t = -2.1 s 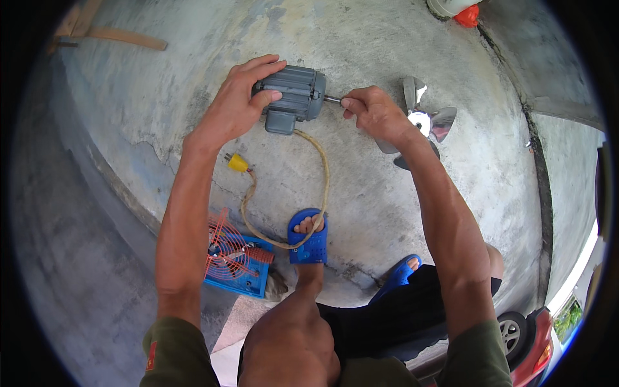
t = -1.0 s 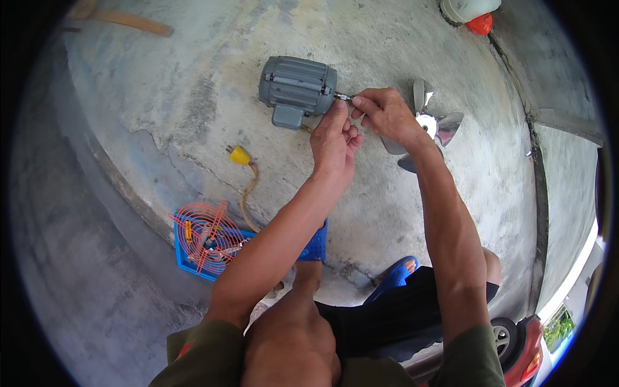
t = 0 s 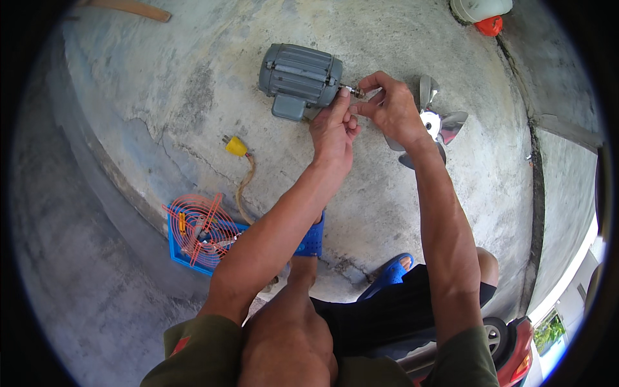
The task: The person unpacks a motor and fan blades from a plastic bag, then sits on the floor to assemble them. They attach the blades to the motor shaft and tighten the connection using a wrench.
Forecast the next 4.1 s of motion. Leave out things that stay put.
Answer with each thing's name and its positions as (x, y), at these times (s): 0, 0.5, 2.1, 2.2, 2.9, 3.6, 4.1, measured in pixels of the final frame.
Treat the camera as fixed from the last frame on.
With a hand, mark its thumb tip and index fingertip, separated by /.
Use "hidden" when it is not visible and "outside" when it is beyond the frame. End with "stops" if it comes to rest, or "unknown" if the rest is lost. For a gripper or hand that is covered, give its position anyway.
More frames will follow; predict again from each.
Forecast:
left hand: (345, 90)/(345, 101) (345, 90)/(346, 101) (358, 96)/(356, 97) (358, 97)/(356, 97) (360, 99)/(357, 99) (349, 94)/(352, 92) (348, 94)/(350, 94)

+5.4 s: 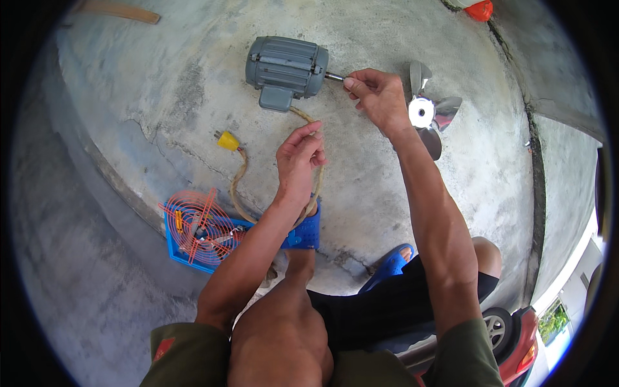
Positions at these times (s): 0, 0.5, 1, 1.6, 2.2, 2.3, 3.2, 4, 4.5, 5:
left hand: (318, 136)/(319, 125) (325, 146)/(328, 135) (325, 146)/(328, 136) (320, 148)/(323, 139) (320, 147)/(323, 138) (320, 147)/(322, 138) (332, 89)/(335, 87) (335, 84)/(337, 89) (336, 80)/(340, 77) (337, 80)/(341, 76)
right hand: (345, 79)/(346, 81) (343, 80)/(347, 80) (348, 70)/(346, 88) (344, 75)/(346, 87) (347, 76)/(345, 91) (345, 85)/(346, 95) (349, 85)/(348, 87) (353, 74)/(353, 85) (347, 87)/(348, 87) (347, 82)/(344, 90)

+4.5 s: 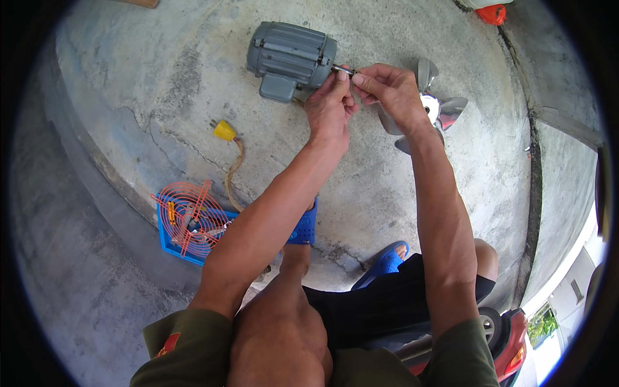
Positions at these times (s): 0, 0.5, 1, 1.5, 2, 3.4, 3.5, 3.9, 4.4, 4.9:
small metal nut: (353, 74) (355, 75) (356, 76) (358, 78) (355, 74) (391, 142) stops
left hand: (344, 72)/(348, 68) (345, 72)/(349, 68) (342, 69)/(351, 66) (343, 64)/(349, 69) (344, 65)/(351, 69) (327, 134)/(331, 124) (330, 141)/(333, 130) (332, 149)/(336, 137) (292, 108)/(295, 115) (281, 104)/(285, 114)
right hand: (355, 80)/(356, 79) (355, 74)/(351, 82) (354, 76)/(351, 85) (358, 81)/(359, 72) (354, 81)/(355, 76) (348, 80)/(348, 72) (349, 76)/(349, 69) (347, 68)/(348, 75) (350, 77)/(354, 76) (340, 78)/(345, 70)

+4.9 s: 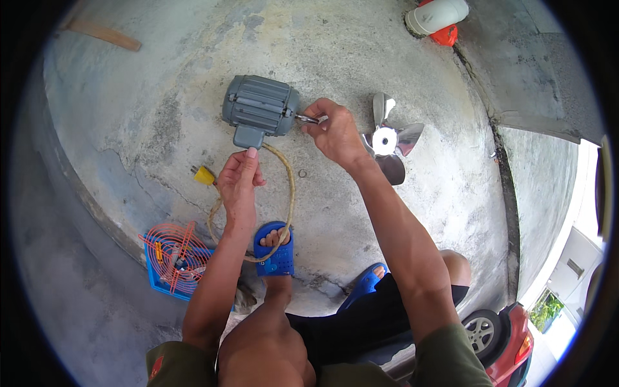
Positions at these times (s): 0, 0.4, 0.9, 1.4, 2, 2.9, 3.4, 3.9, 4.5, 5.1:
gray electric motor with cord: (260, 106) (260, 106) (260, 106) (260, 106) (260, 106) (260, 106) (260, 106) (261, 108) (324, 76) (310, 98)
metal four-blade fan: (385, 141) (385, 142) (397, 153) (424, 131) (396, 134) (376, 156) (374, 154) (388, 154) (422, 148) (422, 142)
left hand: (252, 151)/(256, 159) (312, 172)/(309, 170) (386, 173)/(380, 176) (437, 217)/(438, 191) (347, 152)/(358, 147) (357, 207)/(355, 158) (312, 165)/(332, 121) (267, 142)/(301, 87) (336, 109)/(328, 17) (329, 121)/(289, 54)
right hand: (303, 122)/(308, 114) (391, 116)/(399, 122) (396, 180)/(408, 153) (410, 160)/(400, 143) (375, 167)/(387, 126) (383, 161)/(376, 124) (387, 133)/(375, 119) (401, 131)/(387, 121) (435, 133)/(421, 116) (434, 131)/(423, 114)

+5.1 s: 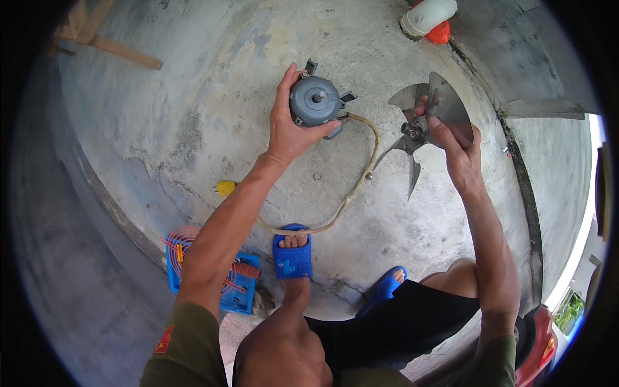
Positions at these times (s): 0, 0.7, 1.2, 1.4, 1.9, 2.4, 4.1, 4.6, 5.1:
metal four-blade fan: (419, 129) (356, 87) (333, 82) (328, 84) (322, 89) (330, 95) (329, 106) (330, 100) (321, 103)
left hand: (336, 123)/(294, 65) (285, 38)/(327, 62) (290, 81)/(298, 86) (282, 93)/(290, 93) (277, 109)/(287, 103) (288, 118)/(297, 110) (291, 133)/(291, 116) (289, 127)/(290, 109) (294, 122)/(292, 105)
right hand: (431, 120)/(421, 107) (368, 116)/(337, 90) (356, 129)/(329, 108) (384, 113)/(377, 77) (384, 92)/(394, 61) (385, 97)/(392, 75) (393, 102)/(399, 86) (391, 100)/(398, 83) (380, 101)/(386, 87)

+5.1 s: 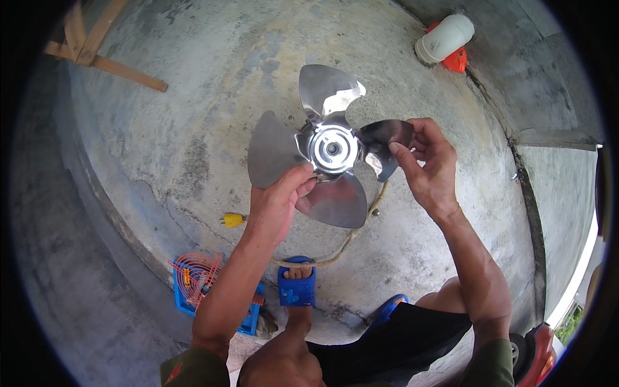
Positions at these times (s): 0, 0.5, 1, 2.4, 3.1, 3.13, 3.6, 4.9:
gray electric motor with cord: hidden (316, 141) (316, 141) (349, 120) (344, 219) (346, 222) (329, 227) (329, 231)
metal four-blade fan: (333, 148) (343, 155) (345, 153) (368, 93) (375, 124) (377, 124) (363, 136) (319, 155)
left hand: (304, 167)/(303, 147) (323, 178)/(312, 159) (336, 173)/(333, 164) (361, 149)/(330, 93) (352, 203)/(356, 198) (350, 201)/(357, 200) (334, 211)/(341, 208) (331, 220)/(331, 213)
right hand: (394, 147)/(401, 131) (393, 140)/(398, 140) (395, 140)/(402, 138) (359, 90)/(383, 103) (395, 144)/(396, 155) (394, 145)/(396, 157) (378, 144)/(389, 160) (374, 161)/(376, 156)

